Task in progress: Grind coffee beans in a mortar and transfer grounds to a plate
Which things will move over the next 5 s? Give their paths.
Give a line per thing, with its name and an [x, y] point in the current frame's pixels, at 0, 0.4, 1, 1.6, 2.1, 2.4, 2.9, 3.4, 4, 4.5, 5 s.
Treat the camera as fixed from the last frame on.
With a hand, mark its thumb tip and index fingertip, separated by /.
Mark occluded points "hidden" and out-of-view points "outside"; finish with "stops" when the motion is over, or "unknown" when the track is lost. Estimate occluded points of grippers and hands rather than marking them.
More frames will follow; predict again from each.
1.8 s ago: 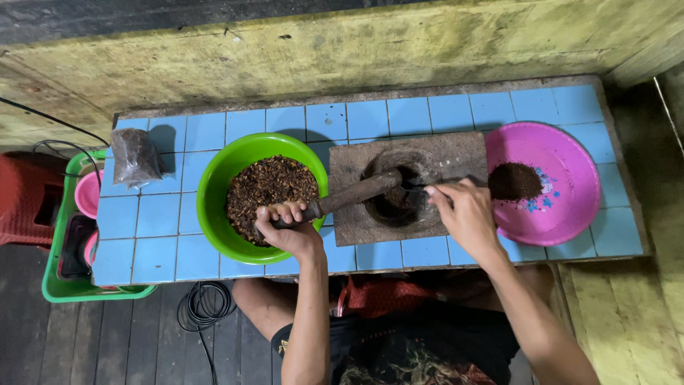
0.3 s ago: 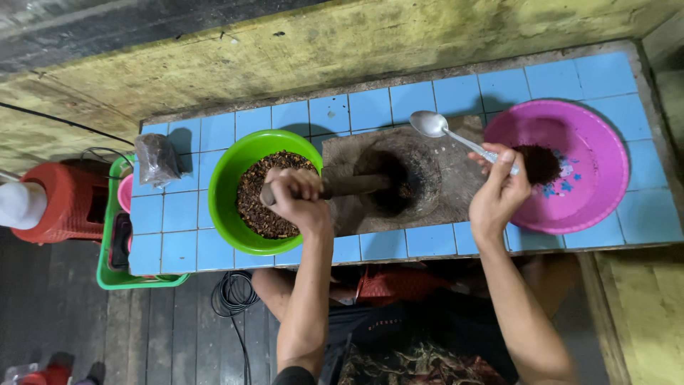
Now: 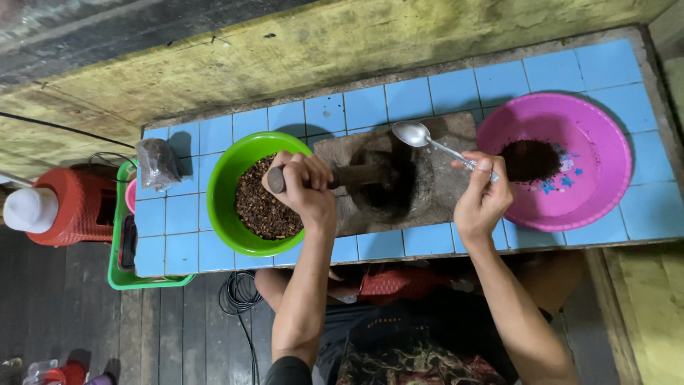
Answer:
dark wooden pestle: [336, 176] [345, 174] [354, 175] [355, 174] [352, 173] [374, 174] [365, 178] [363, 180] [348, 178] [359, 185] [368, 181]
left hand: [303, 157]/[306, 181] [340, 151]/[341, 175] [352, 150]/[357, 171] [329, 150]/[340, 175] [349, 141]/[352, 174] [387, 151]/[385, 171] [360, 153]/[367, 182] [351, 153]/[361, 178] [326, 146]/[332, 173] [350, 160]/[356, 184] [353, 162]/[364, 184]
right hand: [487, 159]/[461, 158] [489, 163]/[463, 163] [489, 163]/[463, 165] [491, 165]/[465, 168] [492, 167]/[468, 169] [500, 169]/[473, 170] [495, 168]/[470, 170] stops

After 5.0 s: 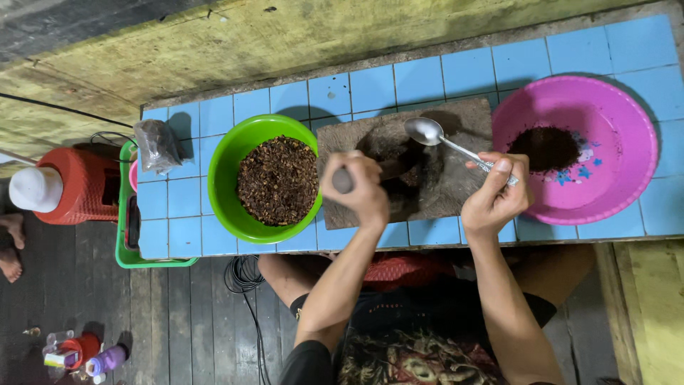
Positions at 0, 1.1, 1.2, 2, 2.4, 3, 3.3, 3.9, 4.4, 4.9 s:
dark wooden pestle: [372, 173] [357, 183] [359, 181] [359, 180] [356, 186] [358, 184] [367, 178] [363, 179] [359, 180] [361, 188]
left hand: [356, 152]/[367, 176] [319, 170]/[333, 200] [329, 167]/[340, 196] [367, 150]/[374, 176] [337, 157]/[349, 189] [339, 159]/[350, 188] [350, 155]/[364, 179] [356, 156]/[374, 180] [347, 156]/[357, 187] [338, 163]/[353, 192]

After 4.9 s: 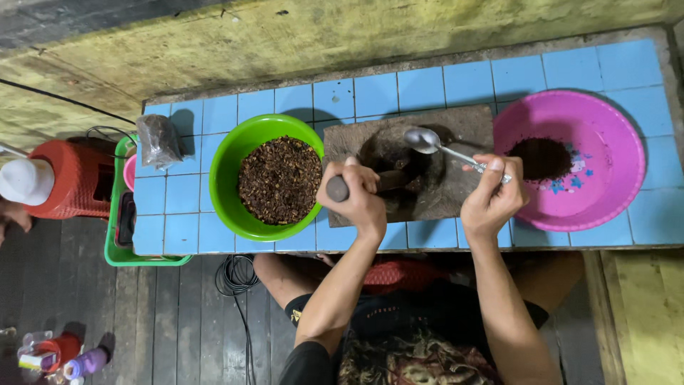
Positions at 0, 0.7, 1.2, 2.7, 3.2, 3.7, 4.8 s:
left hand: [351, 158]/[365, 186] [331, 175]/[349, 202] [353, 153]/[371, 177] [376, 152]/[375, 185] [385, 146]/[391, 170] [373, 153]/[392, 178] [371, 147]/[374, 180]

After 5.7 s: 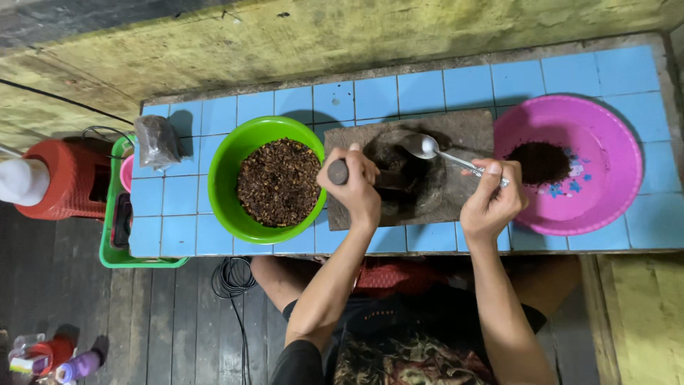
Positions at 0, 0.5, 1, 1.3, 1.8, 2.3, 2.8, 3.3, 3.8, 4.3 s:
dark wooden pestle: [372, 178] [370, 187] [373, 177] [378, 186] [326, 192] [324, 186] stops
metal spoon: [455, 159] [453, 158] [452, 159] [453, 159] [440, 161] [406, 185] [386, 191] [398, 191] [417, 187] [418, 179]
left hand: [356, 143]/[366, 173] [365, 160]/[380, 188] [391, 151]/[385, 179] [392, 161]/[387, 185] [259, 177]/[264, 200] [251, 190]/[263, 205] [232, 205]/[263, 207] [234, 205]/[266, 206] [237, 202]/[266, 204] [239, 200]/[265, 203]
right hand: [501, 164]/[475, 168] [499, 162]/[475, 168] [496, 163]/[471, 169] [494, 163]/[471, 169] [466, 160]/[453, 160] [416, 191]/[415, 190] [390, 204]/[389, 196] [408, 197]/[405, 194] [427, 187]/[425, 187] [432, 182]/[429, 180]

